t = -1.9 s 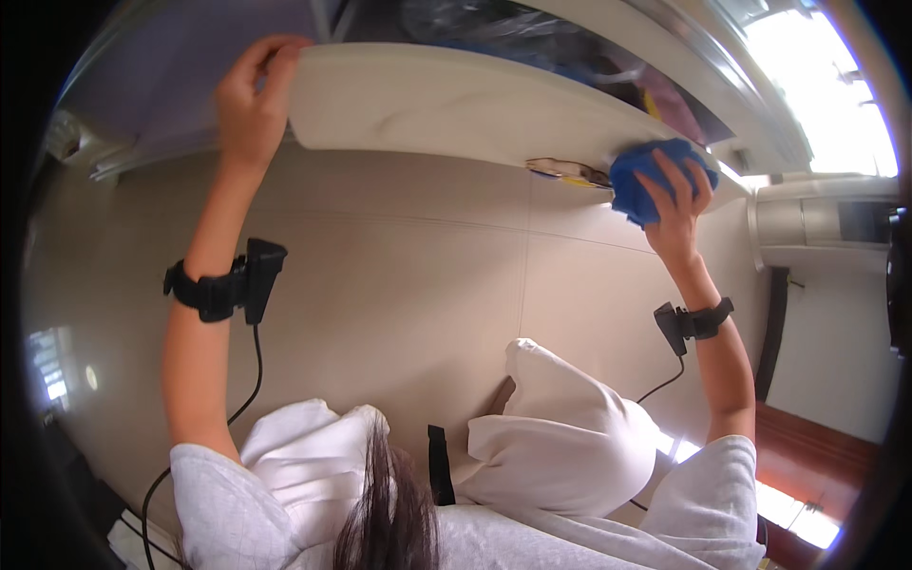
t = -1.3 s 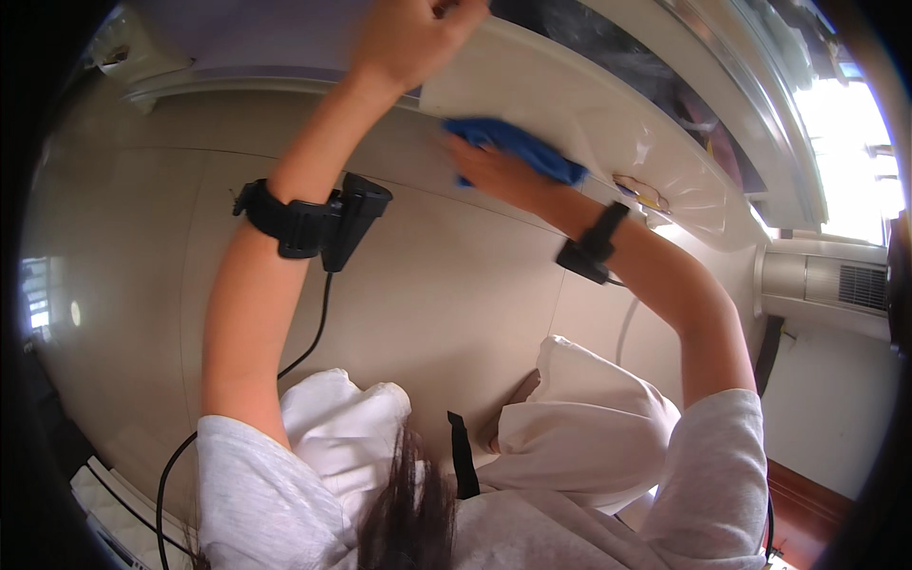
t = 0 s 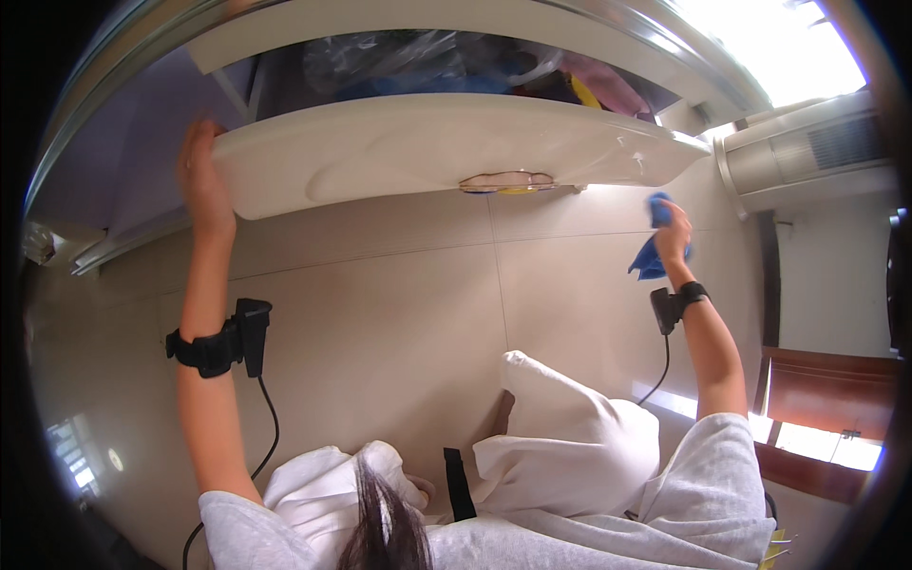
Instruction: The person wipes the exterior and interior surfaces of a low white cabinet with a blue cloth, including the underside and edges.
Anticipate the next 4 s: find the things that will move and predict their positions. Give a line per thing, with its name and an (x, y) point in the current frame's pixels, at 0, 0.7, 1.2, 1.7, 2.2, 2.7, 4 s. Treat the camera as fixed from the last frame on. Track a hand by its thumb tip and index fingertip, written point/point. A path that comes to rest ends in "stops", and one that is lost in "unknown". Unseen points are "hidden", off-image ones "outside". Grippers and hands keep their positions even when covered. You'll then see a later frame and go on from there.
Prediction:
blue cloth: (657, 239) (375, 222) (494, 216) (721, 177) (347, 128) (710, 185) (546, 96)
wide white drawer: (477, 142) (453, 133) (470, 130) (473, 140) (491, 137) (476, 144) (435, 132)
left hand: (201, 127)/(220, 127) (216, 117)/(223, 106) (253, 78)/(257, 60) (216, 119)/(236, 103) (232, 126)/(256, 108) (207, 130)/(222, 120) (201, 149)/(223, 122)
right hand: (666, 224)/(664, 201) (394, 172)/(355, 197) (534, 170)/(492, 173) (732, 176)/(726, 167) (312, 172)/(246, 163) (722, 178)/(728, 155) (504, 130)/(495, 69)

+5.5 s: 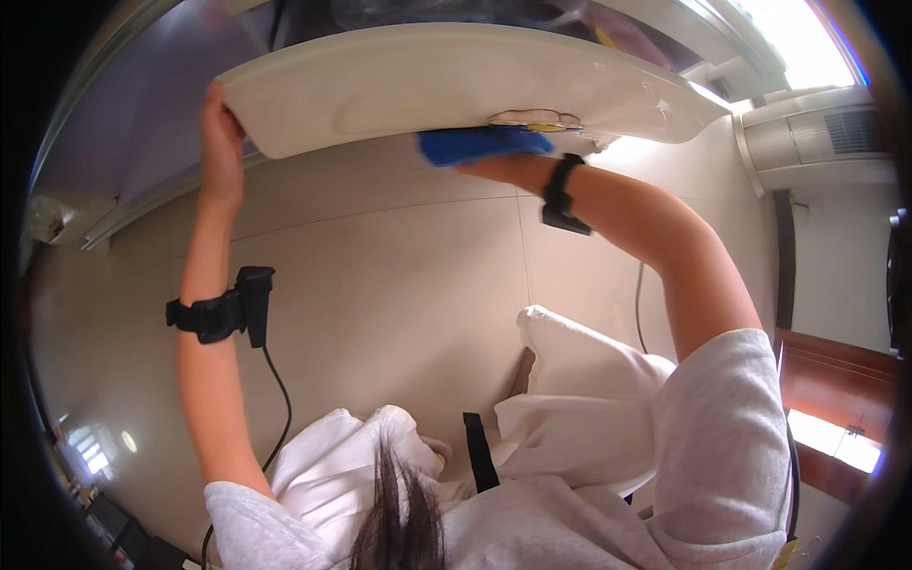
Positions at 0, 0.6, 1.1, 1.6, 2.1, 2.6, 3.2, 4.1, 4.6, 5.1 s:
blue cloth: (482, 145) (661, 175) (657, 126) (503, 121) (427, 137) (369, 149) (302, 138) (198, 314) (426, 51) (205, 146)
wide white drawer: (492, 80) (538, 79) (483, 49) stops
left hand: (211, 85)/(248, 73) (197, 144)/(191, 143) (177, 106)/(177, 117) (247, 175)/(238, 164) (192, 178)/(189, 168) (196, 225)/(190, 191) (240, 191)/(241, 178) (171, 273)/(169, 277) (136, 224)/(160, 217) (140, 222)/(161, 212)
right hand: (465, 132)/(445, 120) (690, 154)/(689, 139) (684, 110)/(692, 105) (480, 127)/(483, 111) (451, 138)/(413, 112) (372, 154)/(345, 139) (322, 139)/(292, 105) (215, 289)/(192, 299) (417, 62)/(446, 40) (202, 174)/(194, 152)

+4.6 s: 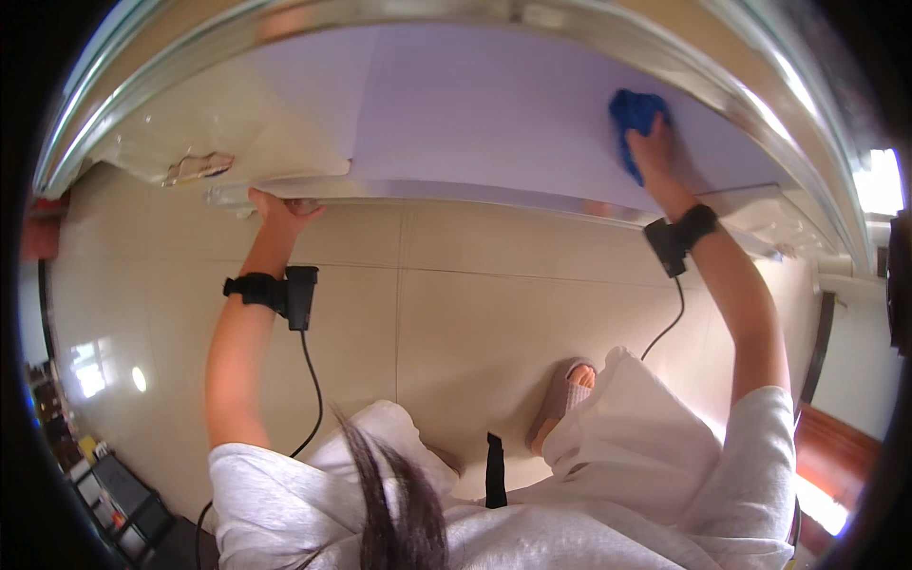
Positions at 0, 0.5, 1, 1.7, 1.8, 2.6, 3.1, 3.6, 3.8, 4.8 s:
blue cloth: (637, 125) (409, 129) (621, 167) (626, 122) (578, 149) (590, 78) (523, 76) (445, 83) (401, 155) hidden
left hand: (252, 184)/(284, 182) (264, 185)/(293, 178) (321, 218)/(351, 221) (429, 197)/(466, 160) (423, 193)/(458, 160) (460, 207)/(462, 156) (433, 220)/(415, 171) (440, 229)/(433, 186) (450, 251)/(453, 217) (493, 322)/(480, 311)
right hand: (632, 135)/(652, 121) (397, 161)/(389, 130) (602, 186)/(622, 156) (613, 142)/(624, 134) (589, 175)/(596, 156) (583, 81)/(587, 57) (470, 7)/outside (428, 89)/(401, 75) (415, 179)/(388, 167) (491, 92)/(480, 70)

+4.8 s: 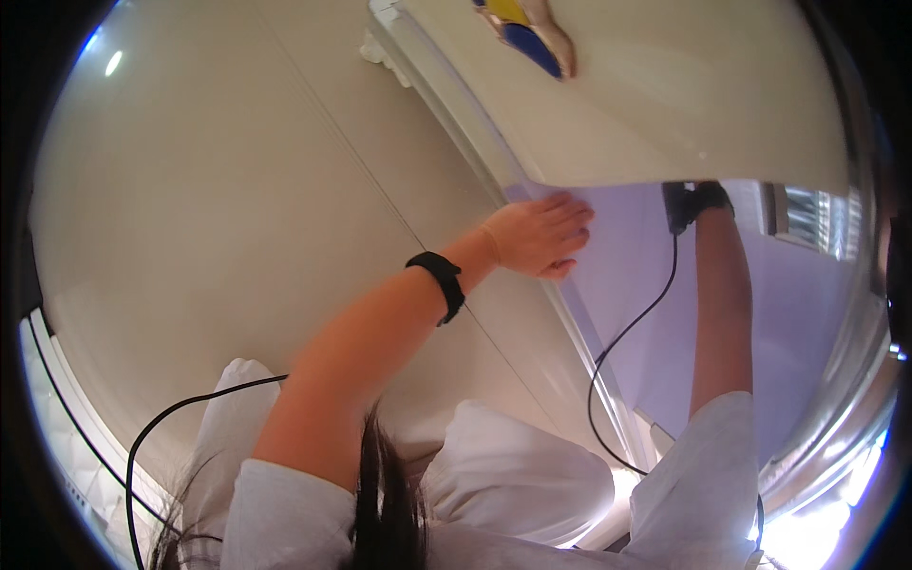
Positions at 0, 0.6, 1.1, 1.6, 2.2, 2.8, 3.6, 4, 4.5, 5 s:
blue cloth: hidden (631, 256) (639, 240) (647, 221) (609, 237) (549, 261) (581, 240) (605, 345) (623, 375) (509, 220)
left hand: (570, 260)/(575, 238) (579, 310)/(587, 301) (586, 289)/(598, 274) (583, 277)/(593, 262) (576, 259)/(586, 246) (599, 369)/(635, 367) (558, 265)/(583, 259) (535, 262)/(566, 260) (489, 231)/(510, 225) (534, 169)/(514, 117)
right hand: (674, 141)/(680, 124) (636, 235)/(637, 210) (699, 169)/(707, 160) (650, 199)/(645, 176) (695, 145)/(698, 133) (533, 315)/(528, 290) (547, 271)/(588, 243) (587, 381)/(615, 353) (607, 399)/(621, 375) (493, 240)/(480, 216)

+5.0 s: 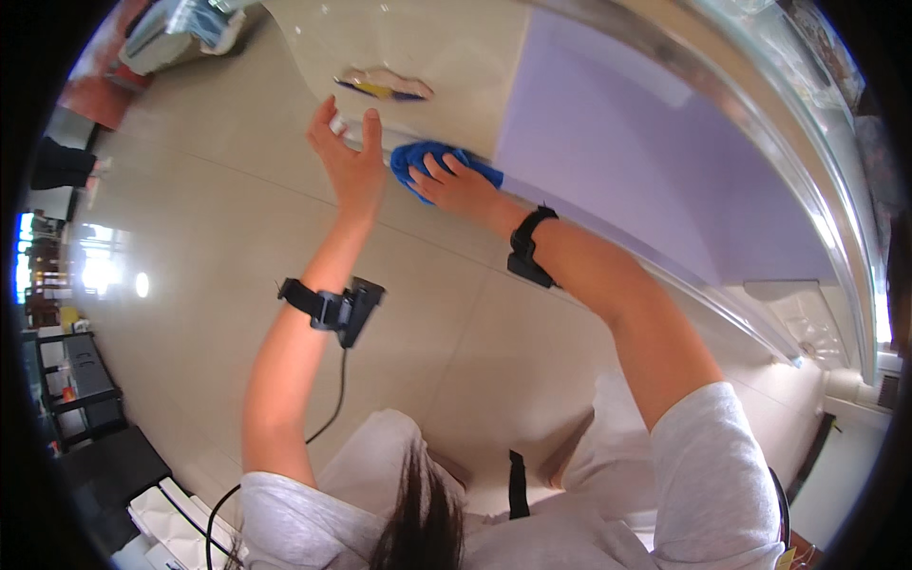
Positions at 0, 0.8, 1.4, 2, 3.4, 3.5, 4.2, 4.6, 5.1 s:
blue cloth: (439, 165) (580, 220) (529, 192) (531, 192) (251, 48) (233, 79) (193, 150) (218, 121) (309, 185)
white cabinet door: (406, 64) (386, 85) (260, 129) (210, 154) (261, 145) (267, 142) (252, 116) (252, 176) (247, 139)
left hand: (366, 111)/(336, 97) (364, 107)/(351, 88) (232, 163)/(243, 153) (334, 173)/(353, 154) (249, 193)/(249, 173) (253, 193)/(255, 176) (233, 197)/(237, 177) (237, 186)/(243, 182) (166, 205)/(198, 157)
right hand: (441, 189)/(413, 179) (607, 257)/(577, 227) (550, 231)/(522, 198) (549, 225)/(530, 190) (289, 69)/(253, 28) (271, 108)/(224, 63) (252, 188)/(178, 144) (293, 114)/(212, 76) (290, 222)/(283, 192)

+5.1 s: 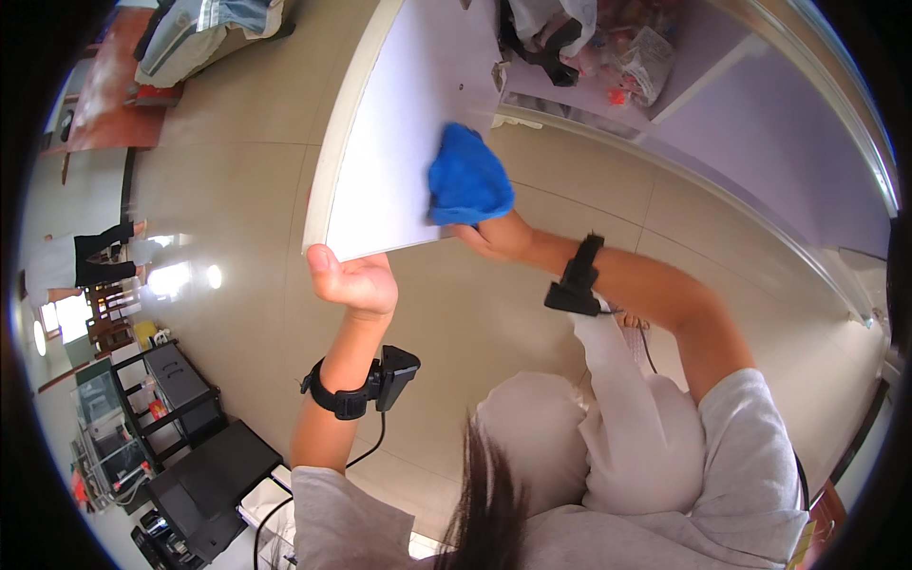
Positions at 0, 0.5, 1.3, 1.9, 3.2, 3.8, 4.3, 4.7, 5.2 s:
blue cloth: (469, 177) (429, 64) (495, 104) (472, 210) (589, 91) (627, 126) (517, 134) (601, 71) (573, 107)
white cabinet door: (399, 135) (401, 136) (403, 124) (401, 135) (393, 23) stops
bunch of plastic bags: (587, 50) (587, 50) (587, 50) (587, 50) (587, 50) (614, 34) stops
left hand: (305, 241)/(325, 165) (301, 242)/(330, 160) (275, 273)/(292, 176) (270, 243)/(299, 161) (612, 103)/(588, 71) (623, 7)/(625, 16) outside outside outside
right hand: (449, 219)/(439, 187) (440, 127)/(449, 60) (466, 127)/(486, 98) (473, 178)/(458, 187) (559, 134)/(570, 111) (611, 152)/(622, 131) (497, 102)/(499, 85) (594, 71)/(609, 46) (511, 96)/(502, 69)

